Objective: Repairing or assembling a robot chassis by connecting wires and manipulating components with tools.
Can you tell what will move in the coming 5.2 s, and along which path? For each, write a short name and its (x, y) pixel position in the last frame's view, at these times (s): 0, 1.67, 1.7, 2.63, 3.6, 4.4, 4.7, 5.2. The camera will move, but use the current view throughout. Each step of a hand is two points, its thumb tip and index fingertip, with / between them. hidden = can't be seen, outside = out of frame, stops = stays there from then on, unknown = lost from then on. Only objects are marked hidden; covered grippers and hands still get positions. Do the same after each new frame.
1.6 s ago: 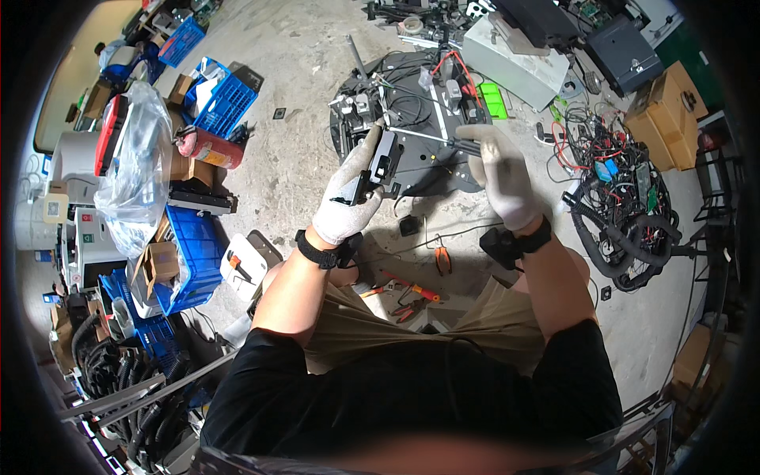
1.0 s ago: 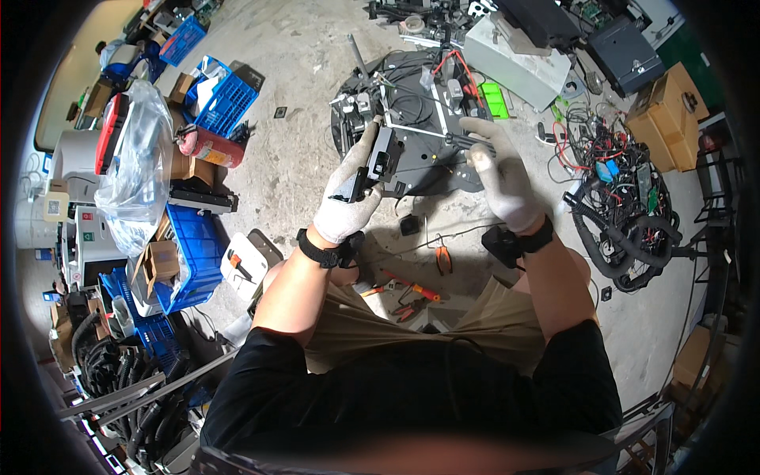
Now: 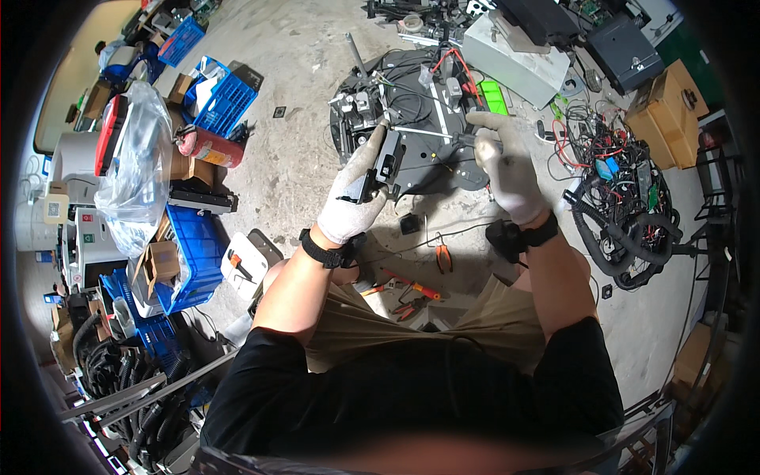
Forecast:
long black-handled screwdriver: (451, 137) (457, 140) (457, 138) (302, 169) (317, 84) (462, 157) (462, 158) (450, 162)
black metal bracket with green circuit board: (378, 166) (381, 176) (381, 174) (391, 168) (332, 124) (352, 166) (356, 165) (368, 165)
black metal cover with cutouts: (388, 156) (394, 165) (394, 163) hidden hidden (360, 140) (367, 141) (386, 150)
left hand: (382, 184)/(382, 127) (377, 193)/(384, 131) (377, 191)/(384, 130) (406, 168)/(412, 150) (345, 135)/(324, 100) (331, 165)/(338, 133) (342, 169)/(348, 131) (374, 183)/(372, 129)
right hand: (480, 139)/(469, 123) (484, 147)/(475, 135) (485, 146)/(475, 134) (321, 196)/(330, 147) (344, 120)/(344, 82) (474, 172)/(478, 156) (475, 172)/(479, 157) (462, 173)/(467, 162)

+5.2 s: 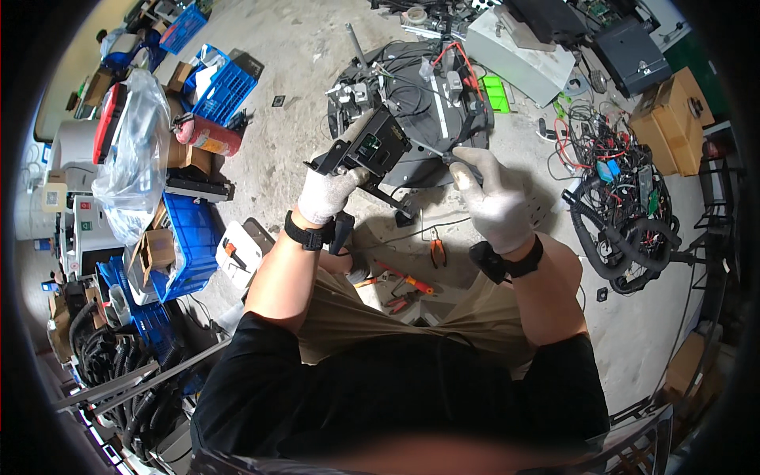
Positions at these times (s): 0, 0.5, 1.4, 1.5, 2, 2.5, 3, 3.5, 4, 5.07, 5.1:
left hand: (365, 177)/(365, 121) (357, 170)/(365, 152) (367, 178)/(365, 123) (366, 180)/(369, 123) (365, 183)/(369, 126) (372, 170)/(371, 158) (372, 174)/(371, 164) (370, 175)/(370, 163) (375, 169)/(376, 155) (369, 178)/(370, 165) (371, 177)/(372, 164)
right hand: (456, 169)/(462, 158) (464, 160)/(450, 160) (462, 167)/(450, 159) (462, 167)/(457, 152) (463, 168)/(461, 151) (465, 165)/(461, 152) (469, 168)/(465, 156) (470, 164)/(467, 152) (475, 159)/(471, 142) stops

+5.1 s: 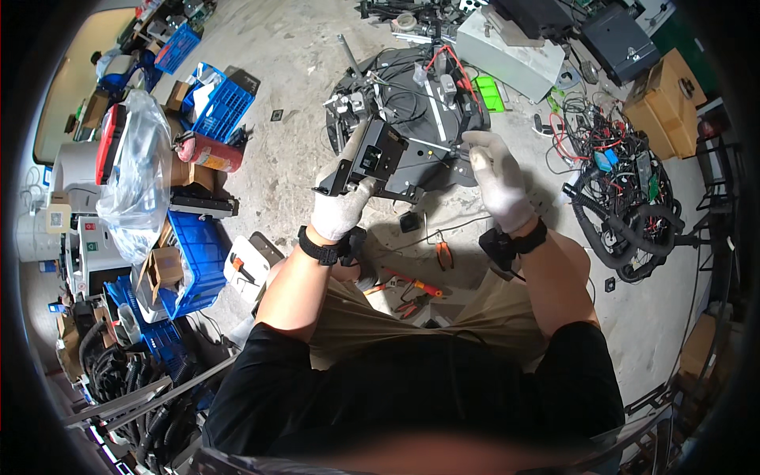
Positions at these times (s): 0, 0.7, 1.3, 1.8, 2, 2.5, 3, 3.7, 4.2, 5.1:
long black-handled screwdriver: (449, 150) (452, 143) (454, 143) (452, 143) (453, 145) (461, 136) (473, 115) (180, 318) (177, 314) (389, 124)
black metal bracket with green circuit board: (363, 164) (365, 159) (368, 160) (366, 159) (366, 159) (364, 159) (362, 149) (357, 212) (358, 193) (362, 160)
left hand: (372, 179)/(373, 166) (374, 171)/(376, 159) (378, 172)/(378, 159) (376, 173)/(375, 158) (374, 170)/(374, 156) (370, 176)/(372, 162) (369, 145)/(355, 108) (274, 158)/(272, 137) (247, 157)/(251, 133) (348, 139)/(341, 106)
right hand: (467, 158)/(466, 140) (471, 148)/(468, 130) (472, 151)/(464, 143) (468, 152)/(462, 143) (466, 156)/(462, 146) (481, 149)/(473, 135) (483, 124)/(476, 103) (181, 337)/(173, 304) (183, 333)/(174, 300) (390, 150)/(394, 105)

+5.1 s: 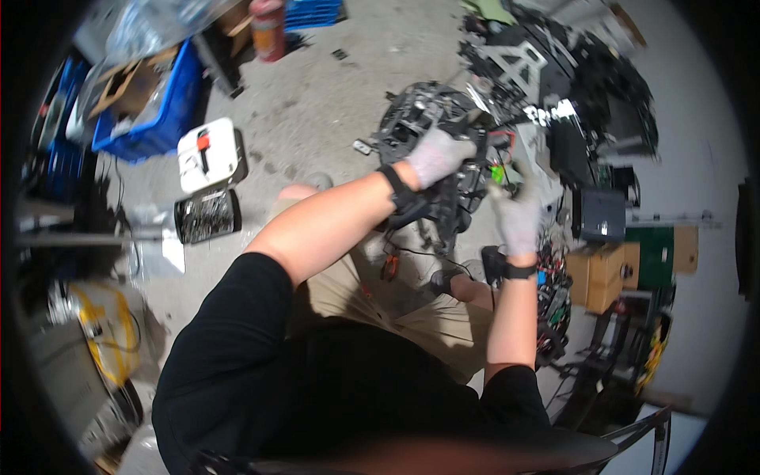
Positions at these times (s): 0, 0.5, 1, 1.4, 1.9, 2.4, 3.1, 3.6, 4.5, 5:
long black-handled screwdriver: (503, 169) hidden hidden hidden (505, 220) hidden hidden (526, 220) (501, 205) (503, 211)
black metal bracket with green circuit board: (460, 169) (467, 192) (430, 157) (432, 146) (444, 160) (476, 183) (480, 191) (468, 162) (467, 176) (462, 172)
black metal cover with cutouts: hidden (487, 197) (448, 226) (576, 169) hidden hidden hidden hidden hidden hidden
left hand: (470, 150)/(480, 126) (474, 194)/(491, 167) (426, 134)/(431, 132) (434, 142)/(445, 125) (445, 155)/(453, 150) (473, 184)/(489, 170) (477, 187)/(494, 172) (461, 149)/(477, 137) (465, 180)/(482, 160) (458, 187)/(481, 165)
right hand: (493, 183)/(514, 162) (480, 217)/(494, 204) (461, 217)/(449, 213) (596, 181)/(588, 172) (540, 214)/(521, 209) (483, 213)/(504, 195) (498, 209)/(506, 203) (545, 229)/(539, 224) (510, 220)/(508, 208) (512, 223)/(508, 214)

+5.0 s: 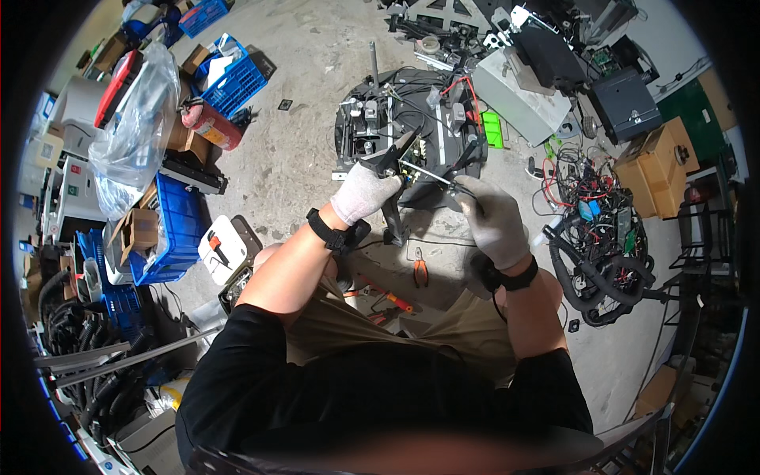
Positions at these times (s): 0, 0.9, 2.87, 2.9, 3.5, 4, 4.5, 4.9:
long black-handled screwdriver: (448, 183) (497, 192) (457, 182) (458, 181) (457, 178) stops
black metal bracket with green circuit board: (391, 164) (410, 173) (401, 175) (402, 173) (401, 165) stops
left hand: (394, 182)/(410, 142) (414, 187)/(431, 144) (409, 189)/(420, 145) (409, 188)/(420, 144) (405, 184)/(414, 141) (403, 181)/(411, 136) stops
right hand: (463, 191)/(460, 181) (513, 175)/(478, 179) (483, 190)/(475, 181) (484, 189)/(475, 181) (476, 188)/(473, 172) (477, 185)/(472, 168) (473, 188)/(472, 168) (475, 186)/(466, 177)

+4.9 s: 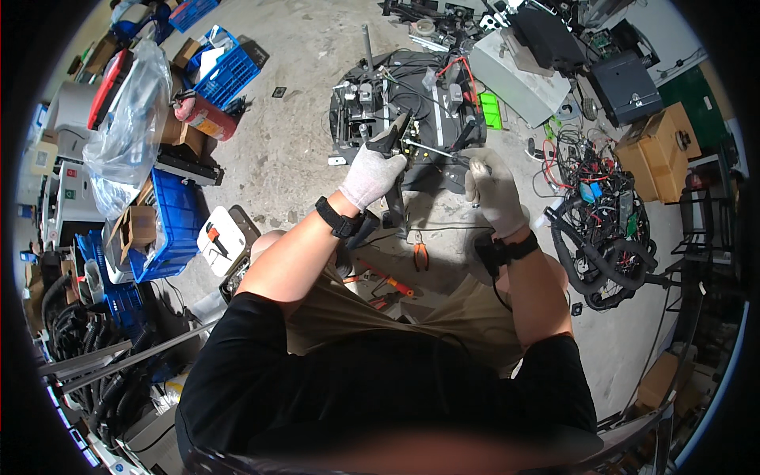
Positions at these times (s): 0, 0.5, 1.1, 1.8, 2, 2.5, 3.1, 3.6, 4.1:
long black-handled screwdriver: (451, 156) (485, 163) (443, 192) (487, 252) (280, 268) (487, 103) (463, 140) (457, 149) (455, 149)
black metal bracket with green circuit board: (394, 144) (396, 142) (422, 170) (440, 137) (445, 129) (416, 116) (389, 151) (394, 149) (387, 144)
left hand: (403, 159)/(408, 115) (401, 160)/(406, 120) (431, 187)/(442, 150) (443, 157)/(445, 142) (452, 150)/(452, 139) (420, 132)/(421, 125) (384, 151)/(394, 120) (393, 161)/(401, 121) (392, 165)/(403, 117)
right hand: (473, 167)/(464, 157) (496, 155)/(486, 151) (446, 194)/(437, 172) (441, 190)/(443, 170) (289, 269)/(244, 237) (508, 92)/(503, 83) (477, 155)/(470, 146) (474, 163)/(467, 156) (473, 164)/(466, 161)

